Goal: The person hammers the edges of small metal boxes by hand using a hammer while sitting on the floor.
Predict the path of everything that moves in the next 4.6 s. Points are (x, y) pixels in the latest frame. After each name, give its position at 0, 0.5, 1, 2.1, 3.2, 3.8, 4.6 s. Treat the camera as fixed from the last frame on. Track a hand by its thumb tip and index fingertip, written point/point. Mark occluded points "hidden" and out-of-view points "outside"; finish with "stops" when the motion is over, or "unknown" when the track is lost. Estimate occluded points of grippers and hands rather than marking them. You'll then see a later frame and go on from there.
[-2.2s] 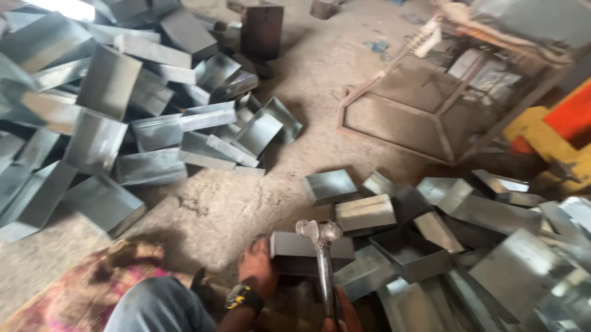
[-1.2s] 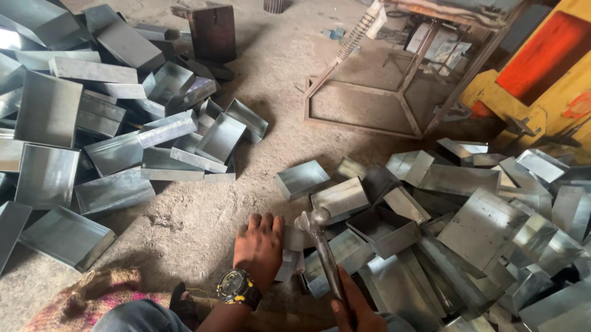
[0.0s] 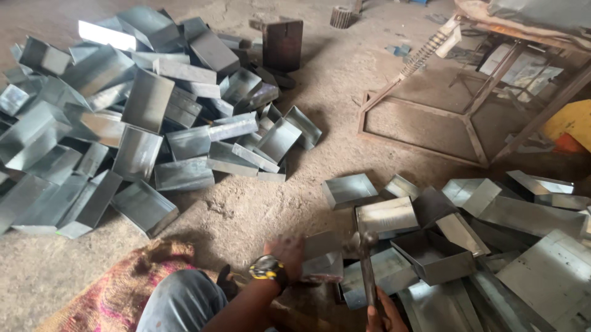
ball-peen hammer: (366, 263) (379, 274) (398, 271) (403, 253) (358, 271) (454, 249) (391, 250)
grey sheet-metal box: (312, 254) (209, 53) hidden hidden hidden hidden hidden
shiny bluish metal box: (379, 279) (379, 279) (379, 279) (315, 250) (310, 242) (309, 248) (316, 255)
left hand: (298, 261)/(301, 235) (172, 60)/(193, 60) (346, 267)/(344, 261) (314, 247)/(295, 215) (308, 238)/(300, 210) (303, 260)/(298, 219) (298, 246)/(298, 223)
right hand: (371, 300)/(378, 289) (375, 297)/(380, 287) (392, 310)/(402, 299) (388, 299)/(405, 287) (369, 305)/(379, 290) (390, 297)/(408, 282) (390, 291)/(394, 285)

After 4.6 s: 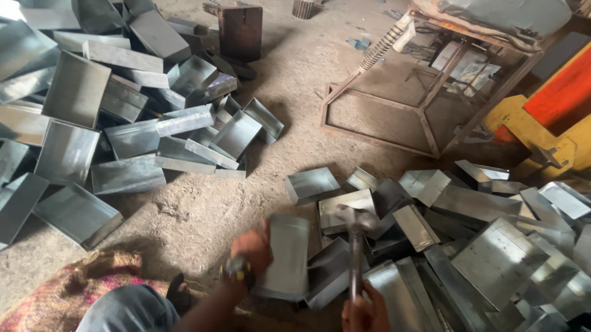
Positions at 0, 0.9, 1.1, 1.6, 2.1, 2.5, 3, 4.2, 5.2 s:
ball-peen hammer: (356, 244) (393, 259) (328, 266) (320, 260) (323, 236) (329, 242) (358, 248) (275, 257) (356, 245)
shiny bluish metal box: (283, 256) (271, 235) (272, 236) (270, 234) (271, 256) (273, 255) (278, 245) (298, 254) (265, 250)
left hand: (264, 248)/(263, 224) (284, 239)/(267, 205) (281, 239)/(271, 204) (282, 237)/(272, 205) (282, 262)/(273, 224) (284, 265)/(275, 227) (271, 239)/(277, 224) (252, 269)/(248, 247) (283, 259)/(275, 223)
right hand: (358, 286)/(360, 279) (356, 291)/(365, 275) (319, 285)/(332, 270) (320, 281)/(334, 268) (326, 263)/(344, 240) (329, 272)/(344, 249) (355, 283)/(366, 261) (272, 296)/(280, 259) (343, 292)/(370, 266)

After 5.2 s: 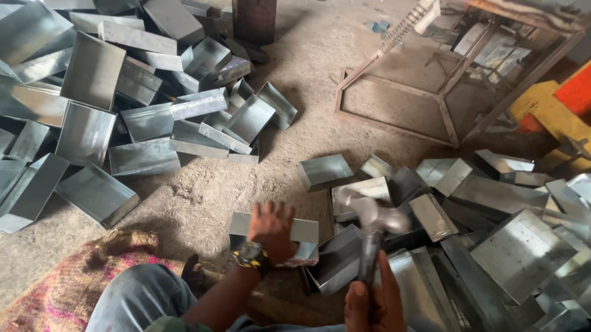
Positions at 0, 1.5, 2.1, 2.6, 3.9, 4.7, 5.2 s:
ball-peen hammer: (371, 235) (303, 230) (309, 243) (360, 243) (377, 247) (349, 244) (339, 250)
shiny bluish metal box: (279, 236) (293, 237) (302, 244) (202, 37) (153, 9) stops
dark sheet-metal box: (337, 260) (337, 260) (337, 260) (337, 260) (282, 237) (287, 217) (286, 228)
left hand: (296, 246)/(288, 210) (266, 251)/(263, 231) (267, 252)/(263, 239) (207, 101)/(188, 83) (269, 265)/(273, 258) (292, 219)/(280, 193) (290, 230)/(282, 198)
right hand: (356, 282)/(385, 257) (309, 283)/(323, 257) (308, 279)/(320, 255) (354, 280)/(368, 262) (367, 274)/(387, 261) (347, 269)/(356, 250) (336, 274)/(346, 255)

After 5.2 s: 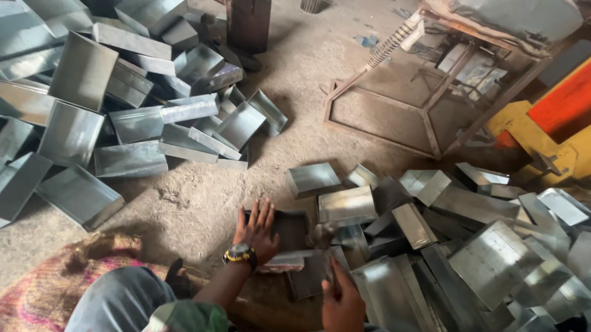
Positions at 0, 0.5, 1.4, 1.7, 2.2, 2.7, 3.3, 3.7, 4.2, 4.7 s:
ball-peen hammer: (327, 254) (323, 244) (343, 249) (340, 233) (336, 255) (328, 246) (326, 233) (339, 244) (360, 226) (325, 243)
dark sheet-metal box: (275, 231) (276, 252) (280, 246) (270, 227) (272, 223) (267, 232) (270, 242) stops
left hand: (279, 233)/(271, 201) (275, 260)/(269, 221) (268, 256)/(266, 233) (290, 233)/(272, 198) (288, 231)/(282, 196) (280, 243)/(277, 204) (279, 256)/(278, 213) (265, 218)/(268, 217) (275, 244)/(273, 214) (275, 240)/(274, 214)
right hand: (323, 277)/(333, 258) (321, 272)/(332, 249) (339, 272)/(351, 259) (336, 266)/(349, 251) (331, 263)/(344, 256) (323, 272)/(335, 263) (327, 267)/(336, 254) (335, 268)/(348, 256) (354, 260)/(373, 239) (334, 272)/(341, 251)

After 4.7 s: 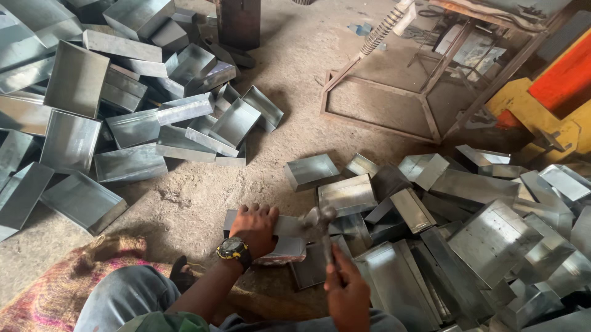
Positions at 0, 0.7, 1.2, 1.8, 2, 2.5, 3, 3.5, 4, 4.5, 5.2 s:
ball-peen hammer: (324, 237) (338, 236) (287, 239) (335, 231) (318, 229) (295, 233) (312, 231) (352, 220) (329, 212) (344, 229) (277, 207)
dark sheet-metal box: (270, 234) (274, 238) (295, 239) (295, 237) (290, 235) (285, 233) (276, 234) (271, 229) (275, 230) (279, 228) (292, 231)
left hand: (275, 236)/(273, 211) (238, 231)/(229, 203) (255, 251)/(248, 231) (249, 249)/(247, 228) (250, 249)/(246, 227) (250, 247)/(241, 221) (239, 242)/(231, 219) (256, 210)/(263, 193) (264, 208)/(268, 194) (259, 224)/(252, 207) (260, 246)/(258, 236)
right hand: (334, 265)/(341, 244) (344, 265)/(351, 247) (291, 274)/(298, 252) (322, 274)/(341, 248) (311, 264)/(325, 242) (300, 267)/(311, 243) (310, 266)/(319, 243) (351, 259)/(363, 242) (330, 253)/(336, 224) (349, 268)/(356, 242) (288, 241)/(289, 207)

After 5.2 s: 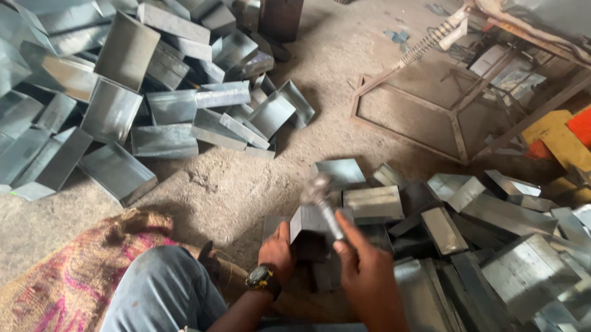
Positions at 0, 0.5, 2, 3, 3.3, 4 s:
ball-peen hammer: (326, 210) (347, 222) (362, 226) (325, 226) (327, 214) (336, 237)
left hand: (286, 244)/(284, 233) (290, 246)/(286, 228) (305, 217)/(306, 202) (291, 250)/(287, 232) (294, 252)/(291, 236) (296, 249)/(290, 233)
right hand: (335, 246)/(339, 212) (349, 272)/(357, 241) (368, 269)/(373, 231) (342, 261)/(340, 223) (338, 259)/(341, 223) (342, 282)/(353, 251)

